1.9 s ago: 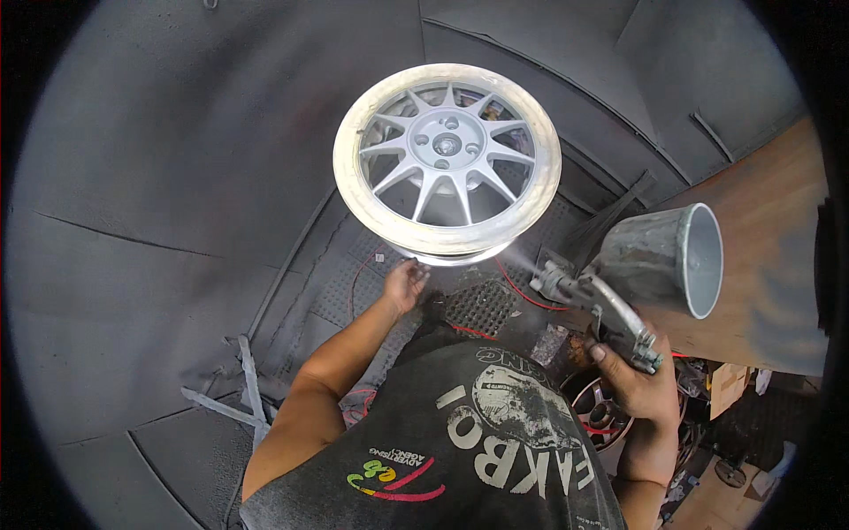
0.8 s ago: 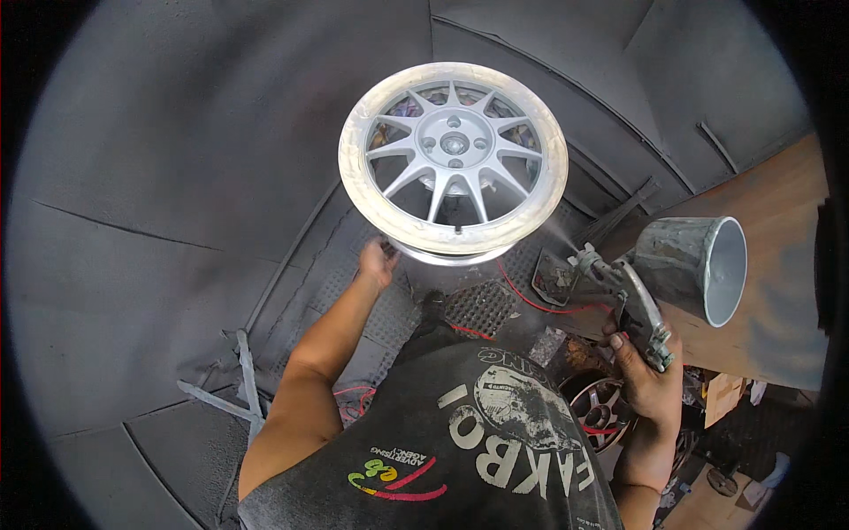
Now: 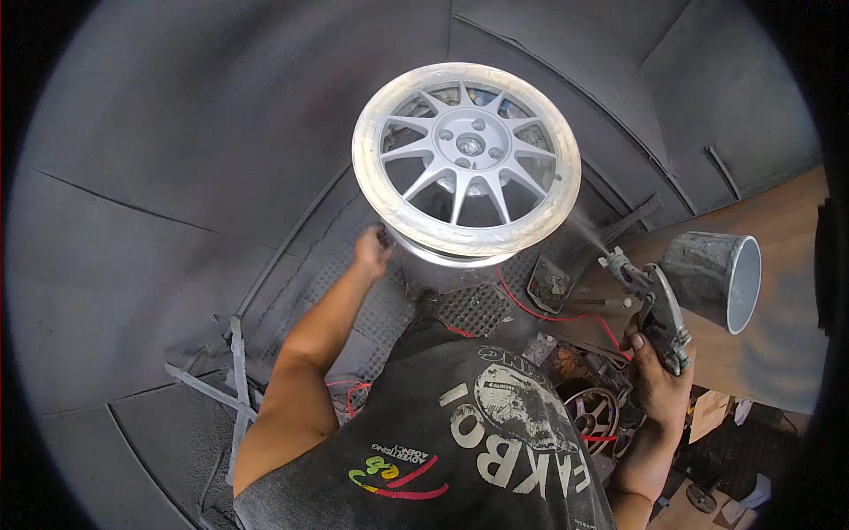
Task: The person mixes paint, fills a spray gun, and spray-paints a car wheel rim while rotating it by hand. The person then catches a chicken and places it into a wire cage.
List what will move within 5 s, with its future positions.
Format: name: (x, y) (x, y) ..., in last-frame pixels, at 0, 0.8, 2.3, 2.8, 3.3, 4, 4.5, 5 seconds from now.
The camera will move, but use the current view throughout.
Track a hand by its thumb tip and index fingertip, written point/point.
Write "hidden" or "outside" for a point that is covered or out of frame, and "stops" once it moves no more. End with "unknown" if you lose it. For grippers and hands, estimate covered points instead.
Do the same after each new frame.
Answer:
silver multi-spoke wheel rim: (467, 159) (461, 163) (483, 157) (471, 158) (482, 157) (470, 162) (487, 146) (481, 165)
spray gun with paint cup: (670, 291) (581, 195) (672, 193) (657, 155) (633, 137) (668, 214) (614, 233) (628, 212)
left hand: (382, 228)/(388, 226) (476, 281)/(482, 282) (389, 226)/(395, 235) (376, 205)/(379, 203) (389, 210)/(393, 207) (395, 233)/(399, 235) (466, 271)/(468, 269) (458, 268)/(459, 270)
right hand: (635, 341)/(643, 322) (555, 272)/(557, 247) (642, 227)/(645, 221) (626, 185)/(630, 187) (603, 180)/(606, 176) (640, 253)/(645, 251) (584, 288)/(584, 266) (592, 260)/(597, 251)

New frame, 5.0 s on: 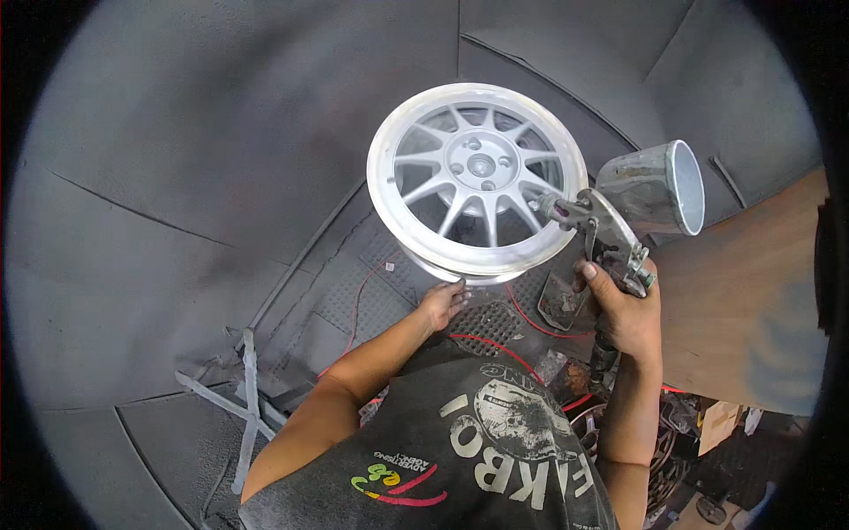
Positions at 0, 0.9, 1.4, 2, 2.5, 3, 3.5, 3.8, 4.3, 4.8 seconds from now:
silver multi-spoke wheel rim: (478, 180) (476, 163) (474, 167) (471, 163) (477, 160) (468, 159) (481, 168) (544, 328) stops
spray gun with paint cup: (621, 220) (663, 256) (665, 261) (684, 269) (597, 273) (640, 218) (613, 319) (668, 285) (678, 202) (441, 330)
left hand: (463, 282)/(464, 283) (464, 281)/(473, 284) (460, 286)/(461, 287) (460, 283)/(460, 284) (457, 280)/(459, 282) (458, 286)/(462, 288) (462, 282)/(464, 284) (438, 334)/(440, 334) (406, 456)/(404, 455) (422, 514)/(419, 513)
right hand: (586, 269)/(592, 260) (620, 311)/(637, 302) (625, 316)/(639, 303) (640, 314)/(656, 305) (566, 340)/(572, 313) (598, 264)/(609, 260) (580, 372)/(580, 344) (634, 311)/(636, 312) (650, 230)/(646, 229) (428, 376)/(422, 350)

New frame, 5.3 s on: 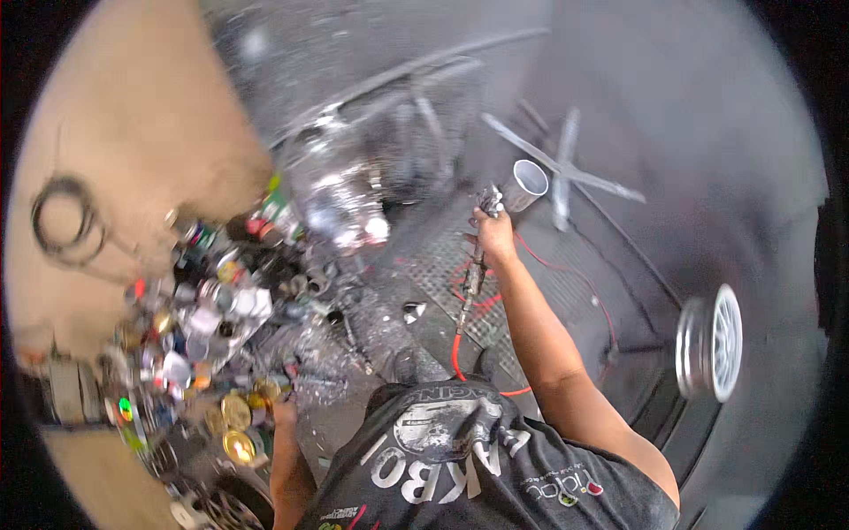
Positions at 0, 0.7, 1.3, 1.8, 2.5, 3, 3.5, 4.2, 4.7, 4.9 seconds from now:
spray gun with paint cup: (505, 196) (362, 138) (354, 134) (345, 127) (345, 127) hidden hidden hidden hidden hidden
left hand: (292, 394)/(290, 394) (384, 473)/(384, 473) (332, 447)/(334, 446) (352, 455)/(352, 453) (377, 324)/(380, 320) (482, 333)/(482, 329) (433, 388)/(432, 383) (429, 370)/(425, 360) (427, 362)/(426, 356) (424, 356)/(424, 347)
right hand: (473, 210)/(477, 204) (334, 117)/(331, 137) (327, 121)/(330, 150) (300, 159)/(345, 158) (456, 363)/(460, 356) (474, 413)/(477, 415) (459, 461)/(452, 466) (476, 458)/(471, 461) (475, 459)/(470, 462) (471, 461)/(463, 465)

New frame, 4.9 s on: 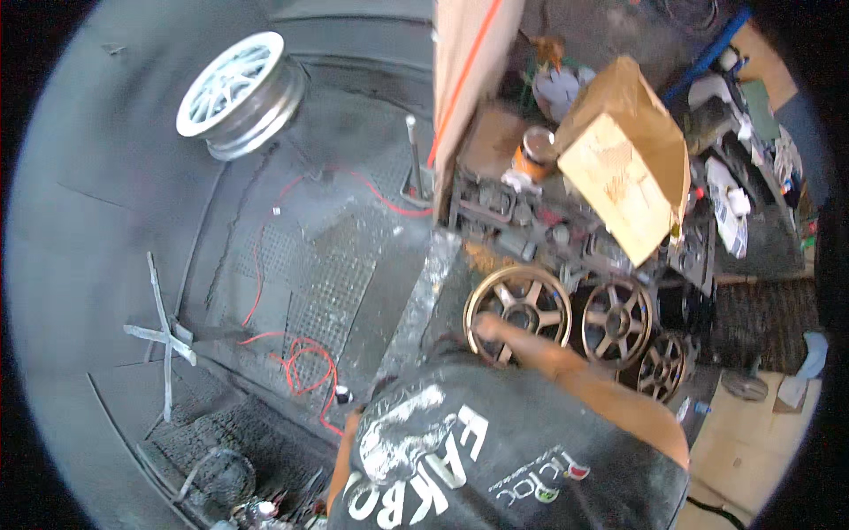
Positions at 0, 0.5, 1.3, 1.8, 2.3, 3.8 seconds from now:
open cardboard box: (624, 159) (624, 159) (624, 159) (619, 145) (615, 144) (603, 144)
left hand: (373, 412)/(369, 405) (363, 369)/(361, 367) (351, 249)/(350, 244) (419, 229)/(418, 228) (527, 132)/(531, 129) (508, 85)/(503, 82)
right hand: (467, 329)/(477, 329) (488, 323)/(497, 321) (585, 153)/(603, 146) (598, 160)/(611, 138) (603, 163)/(609, 148) (692, 243)/(693, 245)

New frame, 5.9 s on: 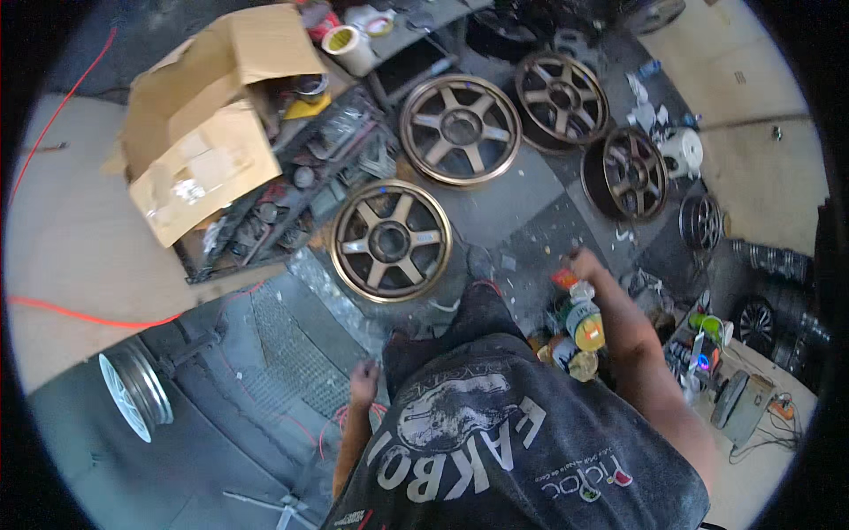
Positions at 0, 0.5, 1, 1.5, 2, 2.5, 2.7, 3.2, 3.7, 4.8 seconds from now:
brown chicken: (303, 10) (303, 10) (303, 10) (303, 10) (303, 10) (303, 10) (303, 10) (303, 10) (303, 10) (347, 12)
left hand: (375, 368)/(374, 365) (388, 352)/(383, 344) (546, 252)/(531, 248) (532, 215)/(518, 219) (502, 267)/(491, 267) (473, 182)/(465, 180) (406, 94)/(395, 88) outside outside/(262, 4) outside/(330, 6)
right hand: (567, 262)/(567, 260) (597, 265)/(597, 263) (624, 115)/(620, 110) (576, 83)/(574, 85) (610, 129)/(604, 122) (593, 101)/(591, 107) (554, 34)/(549, 41) outside outside outside

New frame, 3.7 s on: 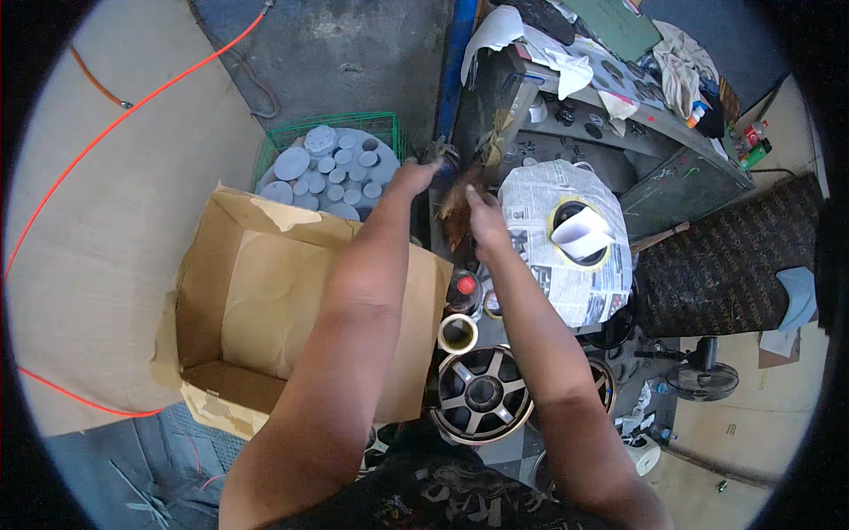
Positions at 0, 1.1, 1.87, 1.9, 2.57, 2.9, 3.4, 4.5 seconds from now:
brown chicken: (458, 208) (468, 217) (527, 187) (525, 197) (532, 513) (499, 525) outside outside
left hand: (438, 159)/(411, 163) (473, 209)/(463, 214) (540, 207)/(511, 143) (548, 231)/(516, 153) outside/(528, 516) outside/(474, 527) outside outside
right hand: (471, 186)/(478, 194) (468, 223)/(482, 224) (533, 194)/(512, 176) (539, 208)/(514, 189) (540, 519)/(526, 502) outside/(492, 522) outside outside

